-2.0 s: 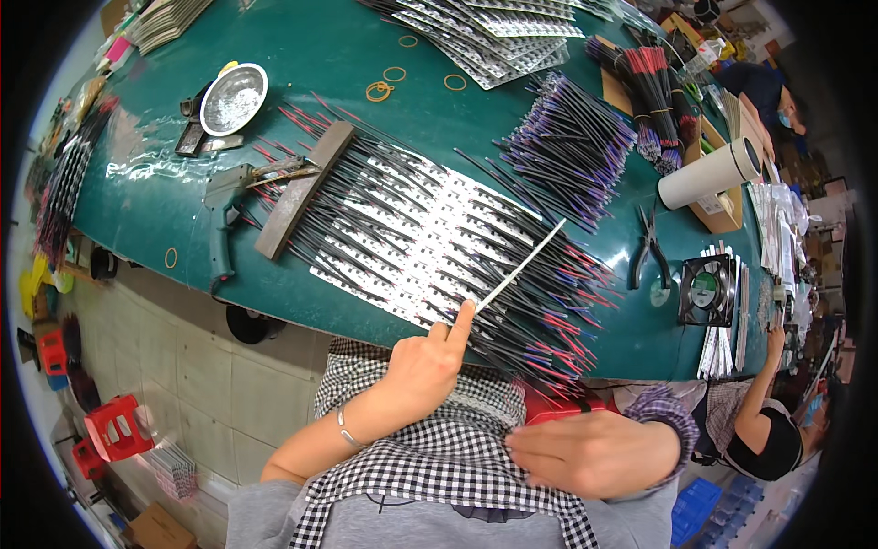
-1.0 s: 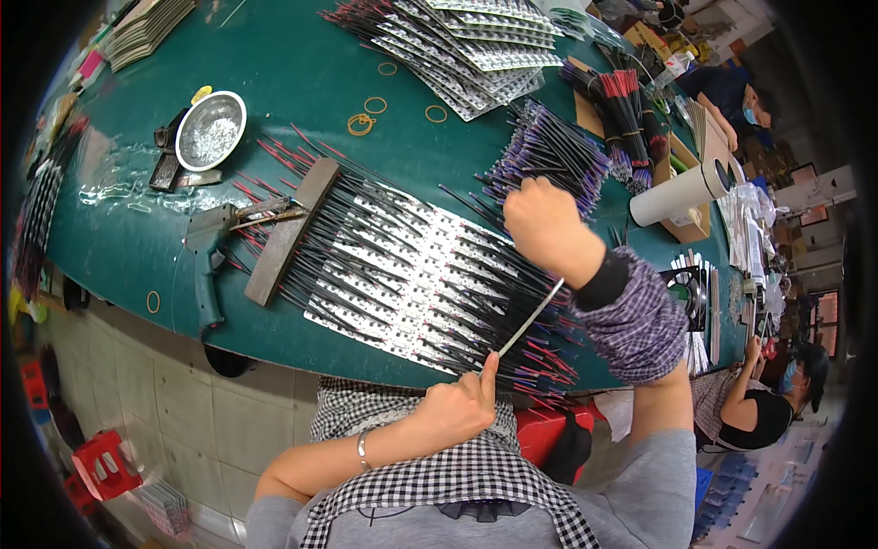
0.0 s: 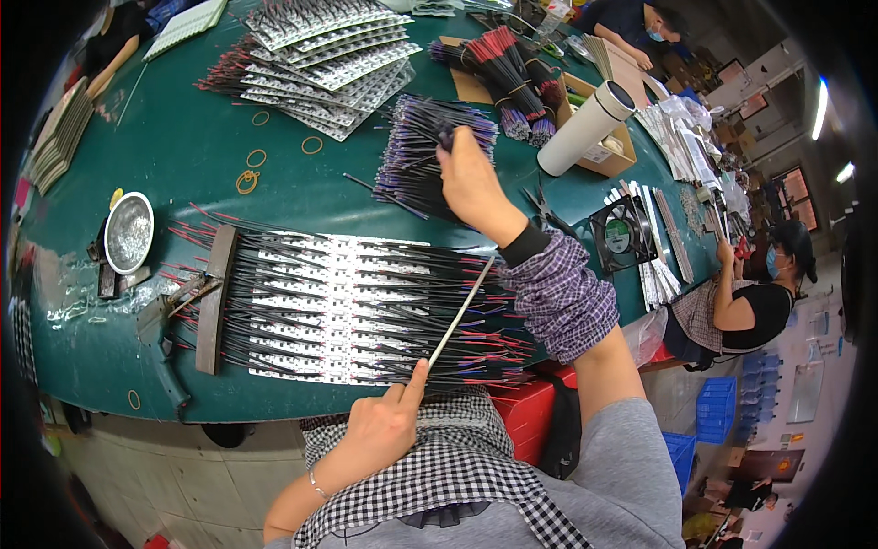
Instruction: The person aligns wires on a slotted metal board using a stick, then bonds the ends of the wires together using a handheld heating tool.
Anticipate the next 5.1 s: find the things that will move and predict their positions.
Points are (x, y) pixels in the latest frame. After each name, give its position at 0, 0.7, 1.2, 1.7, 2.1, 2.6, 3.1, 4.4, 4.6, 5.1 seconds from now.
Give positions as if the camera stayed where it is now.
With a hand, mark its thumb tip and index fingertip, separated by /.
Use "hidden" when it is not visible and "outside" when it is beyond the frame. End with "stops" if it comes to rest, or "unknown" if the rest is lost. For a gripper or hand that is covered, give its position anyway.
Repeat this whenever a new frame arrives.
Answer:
thin pale stick: (460, 313) (318, 189) (318, 219) stops
handful of black wires with purple tips: (447, 140) (569, 226) (573, 76) (558, 98) (572, 68) (553, 72) (436, 62) (336, 179) (328, 170) (407, 248)
left hand: (405, 403)/(421, 359) (296, 243)/(295, 213) (601, 330)/(604, 309) (570, 473)/(595, 478) (590, 412)/(586, 383) (605, 481)/(595, 489) outside (349, 452)/(361, 447) (157, 368)/(158, 362) (152, 368)/(144, 374)
right hand: (439, 152)/(450, 142) (561, 195)/(553, 206) (559, 55)/(555, 65) (551, 88)/(550, 92) (602, 52)/(596, 50) (534, 63)/(543, 66) (433, 64)/(446, 70) (314, 164)/(329, 167) (308, 174)/(329, 149) (390, 248)/(366, 225)

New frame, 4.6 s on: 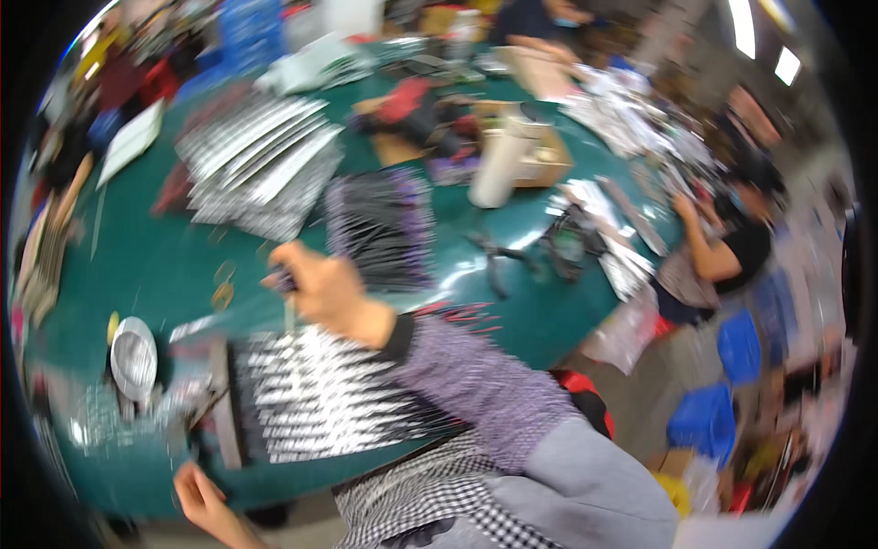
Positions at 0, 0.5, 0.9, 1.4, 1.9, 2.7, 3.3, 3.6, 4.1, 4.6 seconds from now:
handful of black wires with purple tips: (285, 279) (374, 323) (384, 326) (381, 326) (380, 330) (380, 333) (380, 333) (379, 330) (380, 333) (385, 336)
dark green soldering gun: (181, 409) (181, 409) (184, 445) (206, 446) (297, 401) (308, 398) (303, 409) (307, 405) (313, 409) (293, 425)
left hand: (194, 471)/(194, 466) (189, 471)/(183, 478) (195, 468)/(192, 471) (257, 488)/(222, 458) (334, 426)/(319, 416) (340, 424)/(327, 417) (338, 437)/(325, 426) (340, 431)/(327, 423) (346, 439)/(332, 430) (337, 453)/(313, 433)
right hand: (270, 286)/(280, 260) (361, 325)/(333, 313) (377, 336)/(340, 319) (372, 335)/(342, 325) (355, 340)/(342, 330) (354, 341)/(344, 330) (356, 341)/(342, 331) (356, 341)/(342, 332) (356, 344)/(343, 332) (380, 344)/(339, 322)

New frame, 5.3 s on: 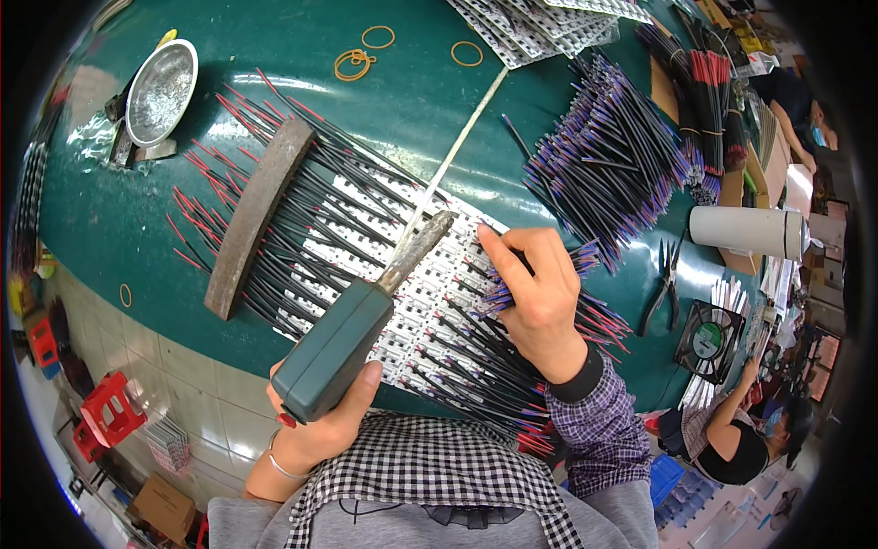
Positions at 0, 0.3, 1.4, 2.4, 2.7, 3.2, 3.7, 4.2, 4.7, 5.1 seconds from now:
handful of black wires with purple tips: (539, 279) (537, 279) (539, 277) (535, 284) (533, 283) (537, 300) (530, 294) stops
dark green soldering gun: (348, 331) (367, 335) (367, 344) (385, 346) (351, 355) (341, 352) (355, 353) (375, 353) (376, 355) (365, 361)
left hand: (370, 377)/(355, 331) (382, 369)/(374, 341) (379, 379)/(374, 355) (387, 377)/(378, 359) (372, 387)/(362, 356) (368, 384)/(352, 349) (372, 385)/(362, 358) (381, 385)/(374, 365) (379, 385)/(373, 368) (376, 391)/(370, 375)
right hand: (504, 272)/(489, 228) (491, 272)/(484, 240) (487, 267)/(483, 245) (480, 273)/(479, 249) (483, 275)/(482, 251) (512, 291)/(492, 230) (496, 287)/(479, 256) (486, 284)/(480, 259) stops

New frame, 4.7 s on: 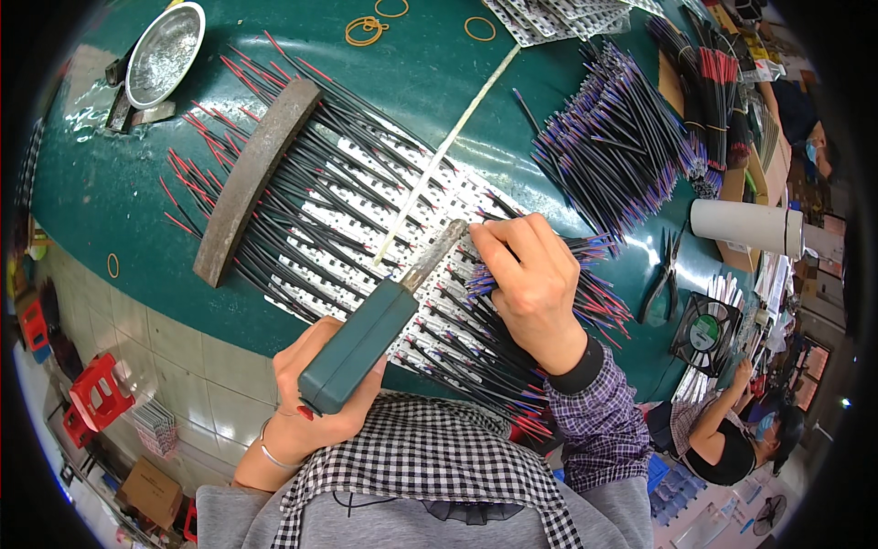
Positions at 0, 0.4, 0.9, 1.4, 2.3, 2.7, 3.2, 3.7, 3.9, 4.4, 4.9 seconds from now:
handful of black wires with purple tips: (535, 268) (535, 268) (529, 277) (527, 278) (531, 291) (525, 287) (523, 286) (524, 285) (524, 288) stops
dark green soldering gun: (373, 329) (361, 335) (372, 336) (345, 352) (337, 342) (349, 345) (364, 346) (347, 358) (354, 355) (370, 355) (342, 370)
left hand: (374, 361)/(369, 343) (371, 368)/(366, 350) (373, 369)/(367, 348) (363, 382)/(354, 360) (356, 376)/(344, 344) (361, 375)/(354, 348) (368, 377)/(359, 358) (357, 384)/(354, 370) (360, 383)/(358, 368) (365, 388)/(355, 367) (357, 393)/(352, 375)
right hand: (489, 256)/(482, 231) (489, 257)/(483, 232) (482, 261)/(479, 235) (479, 260)/(477, 238) (497, 282)/(475, 237) (487, 280)/(472, 248) (497, 286)/(470, 244) (481, 277)/(474, 248) (482, 279)/(471, 251) (475, 278)/(469, 251) (475, 281)/(468, 252)

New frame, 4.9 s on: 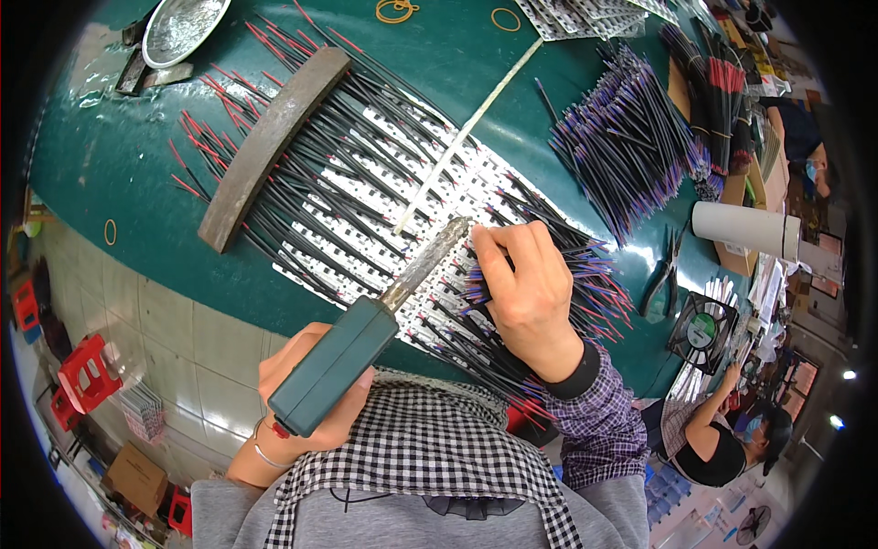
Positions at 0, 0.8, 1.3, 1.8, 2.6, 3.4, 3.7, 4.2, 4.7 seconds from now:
handful of black wires with purple tips: (532, 274) (536, 271) (536, 269) (530, 278) (529, 279) (527, 282) (526, 284) (521, 285) (528, 299)
dark green soldering gun: (348, 347) (379, 331) (324, 331) (348, 335) (366, 340) (355, 347) (366, 345) (360, 353) (325, 351)
left hand: (362, 372)/(360, 353) (377, 362)/(373, 333) (351, 377)/(340, 336) (362, 370)/(355, 343) (368, 370)/(365, 346) (362, 374)/(359, 359) (365, 373)/(361, 355) (361, 384)/(356, 363) (346, 380)/(338, 349)
right hand: (487, 261)/(483, 231) (489, 260)/(483, 233) (488, 264)/(482, 234) (487, 273)/(475, 239) (503, 285)/(473, 242) (490, 274)/(478, 247) (485, 278)/(474, 251) (475, 278)/(471, 251) (490, 277)/(477, 228)

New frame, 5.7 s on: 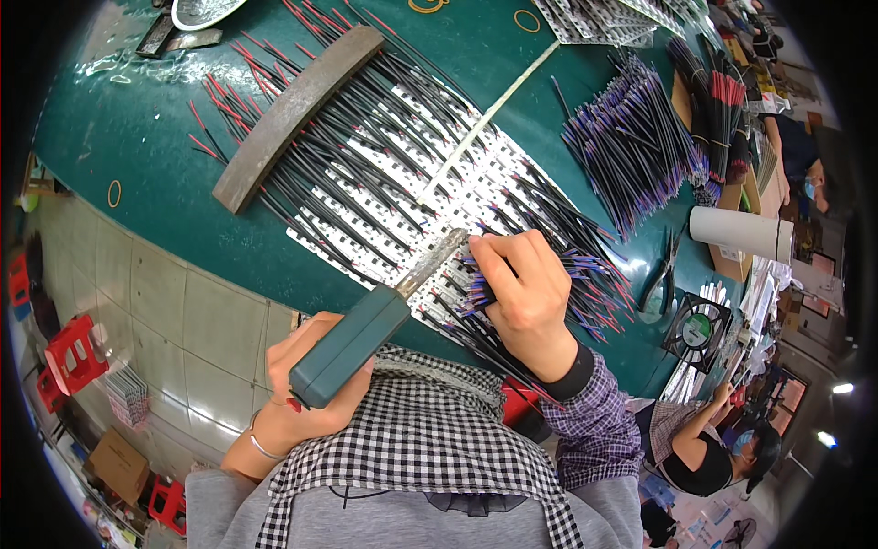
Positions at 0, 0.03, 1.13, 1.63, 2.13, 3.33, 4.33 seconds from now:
handful of black wires with purple tips: (531, 280) (531, 280) (527, 285) (523, 287) (538, 302) (518, 297) (514, 300)
dark green soldering gun: (364, 331) (365, 331) (363, 338) (375, 341) (322, 344) (362, 345) (358, 350)
left hand: (365, 358)/(365, 337) (366, 356)/(366, 336) (365, 363)/(363, 341) (367, 369)/(361, 349) (345, 373)/(337, 339) (358, 373)/(354, 354) (356, 377)/(353, 361)
right hand: (488, 273)/(481, 242) (488, 273)/(480, 243) (482, 272)/(475, 244) (475, 272)/(474, 246) (499, 289)/(488, 241) (476, 287)/(470, 256) (481, 294)/(466, 260)

